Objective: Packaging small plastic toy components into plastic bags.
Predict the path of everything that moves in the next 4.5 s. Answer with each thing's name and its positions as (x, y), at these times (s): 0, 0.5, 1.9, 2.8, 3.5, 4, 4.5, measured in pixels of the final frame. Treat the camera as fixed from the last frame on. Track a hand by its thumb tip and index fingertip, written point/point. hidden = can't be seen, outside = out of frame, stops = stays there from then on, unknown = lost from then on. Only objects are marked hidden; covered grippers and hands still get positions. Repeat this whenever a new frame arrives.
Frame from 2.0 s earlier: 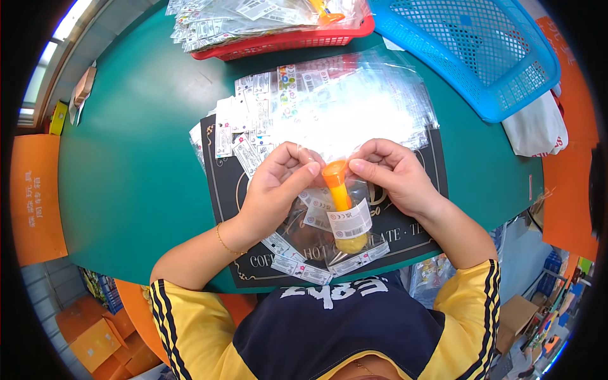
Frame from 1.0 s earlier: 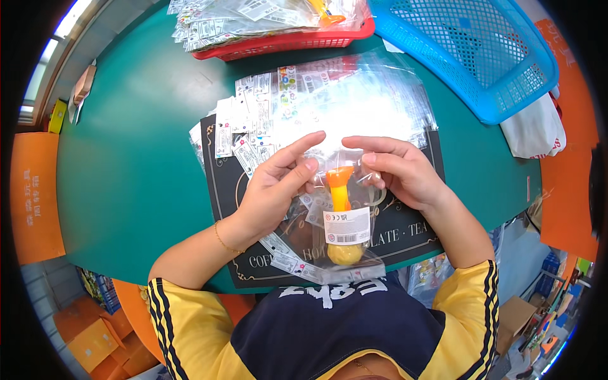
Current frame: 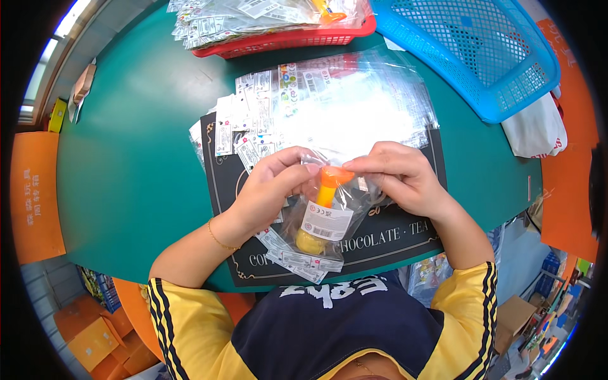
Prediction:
yellow and orange toy in a clear bag: (325, 209) (332, 205) (346, 204) (348, 206) (343, 206) (345, 210) (343, 205)
left hand: (310, 160)/(319, 158) (317, 170)/(320, 165) (321, 178)/(324, 174) (325, 179)/(322, 171) (318, 173)/(315, 165) (320, 169)/(322, 167) (311, 160)/(308, 161)
right hand: (370, 177)/(348, 166) (355, 181)/(361, 144) (357, 167)/(350, 154) (361, 174)/(358, 165) (360, 168)/(360, 163) (358, 166)/(354, 160) (364, 159)/(367, 160)

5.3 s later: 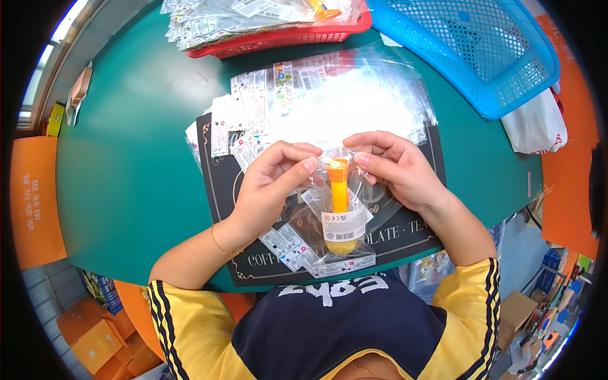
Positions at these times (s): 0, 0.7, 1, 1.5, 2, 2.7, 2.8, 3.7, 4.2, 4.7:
bunch of empty clear printed bags: (300, 232) (300, 232) (300, 232) (300, 232) (300, 232) (300, 232) (300, 232) (327, 216) (310, 193) (311, 157)
left hand: (308, 164)/(311, 161) (301, 163)/(311, 148) (296, 160)/(300, 162) (297, 165)/(301, 173) (307, 171)/(307, 172) (309, 172)/(309, 141) (315, 175)/(314, 143) (339, 213)/(345, 188) (319, 176)/(329, 152) (322, 203)/(328, 165)
right hand: (359, 158)/(347, 147) (364, 157)/(347, 150) (371, 162)/(363, 165) (375, 158)/(364, 168) (364, 176)/(365, 169) (358, 175)/(350, 128) (352, 185)/(346, 136) (441, 259)/(438, 253) (418, 269)/(418, 258) (373, 219)/(363, 172)

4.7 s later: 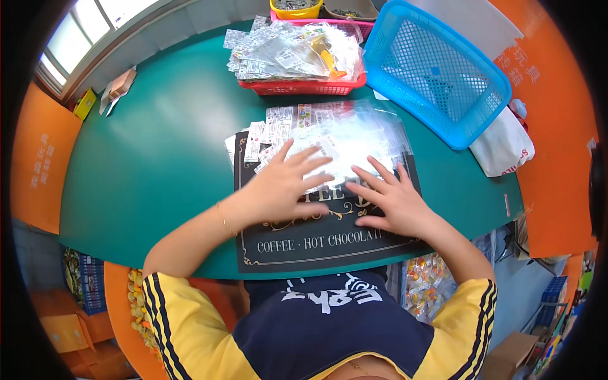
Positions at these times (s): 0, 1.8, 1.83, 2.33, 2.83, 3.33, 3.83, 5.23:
blue plastic basket: (436, 77) hidden hidden (117, 311) (158, 332) (158, 329) (166, 301) (157, 322)
left hand: (322, 205)/(328, 176) (206, 353)/(201, 360) (207, 353)/(202, 360) (215, 343)/(206, 352) (191, 363)/(187, 364) (178, 368)/(180, 368) (197, 353)/(208, 355) (153, 348)/(154, 345)

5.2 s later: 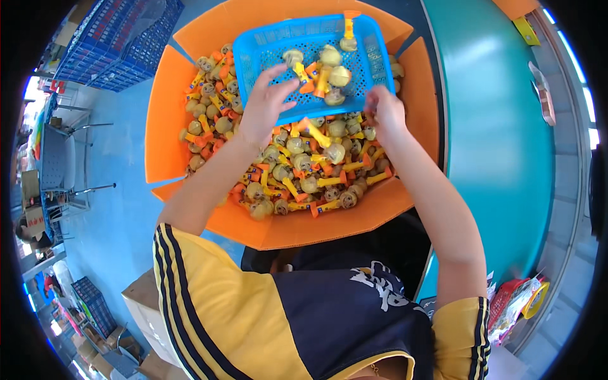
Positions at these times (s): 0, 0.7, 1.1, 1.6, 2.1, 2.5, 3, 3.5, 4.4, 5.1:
handful of yellow and orange toys: hidden (337, 164) (336, 165) (325, 149) (310, 79) (302, 82) (302, 82) (302, 82) hidden hidden
handful of yellow and orange toys: hidden hidden hidden hidden hidden (314, 202) (325, 197) (334, 117) (305, 66) (305, 66)
yellow toy with a round head: hidden hidden hidden hidden hidden hidden hidden hidden (347, 62) (372, 75)
left hand: (294, 82)/(289, 73) (344, 165)/(325, 169) (329, 150)/(335, 160) (308, 127)/(328, 134) (284, 82)/(278, 78) (281, 222)/(298, 188) (301, 211)/(307, 187) (309, 134)/(311, 98) (374, 85)/(372, 77) (382, 91)/(366, 66)
right hand: (371, 88)/(367, 95) (339, 136)/(347, 140) (335, 129)/(330, 142) (320, 101)/(321, 107) (330, 128)/(335, 135) (342, 215)/(346, 184) (349, 212)/(352, 204) (368, 145)/(342, 117) (417, 66)/(414, 55) (388, 82)/(386, 69)

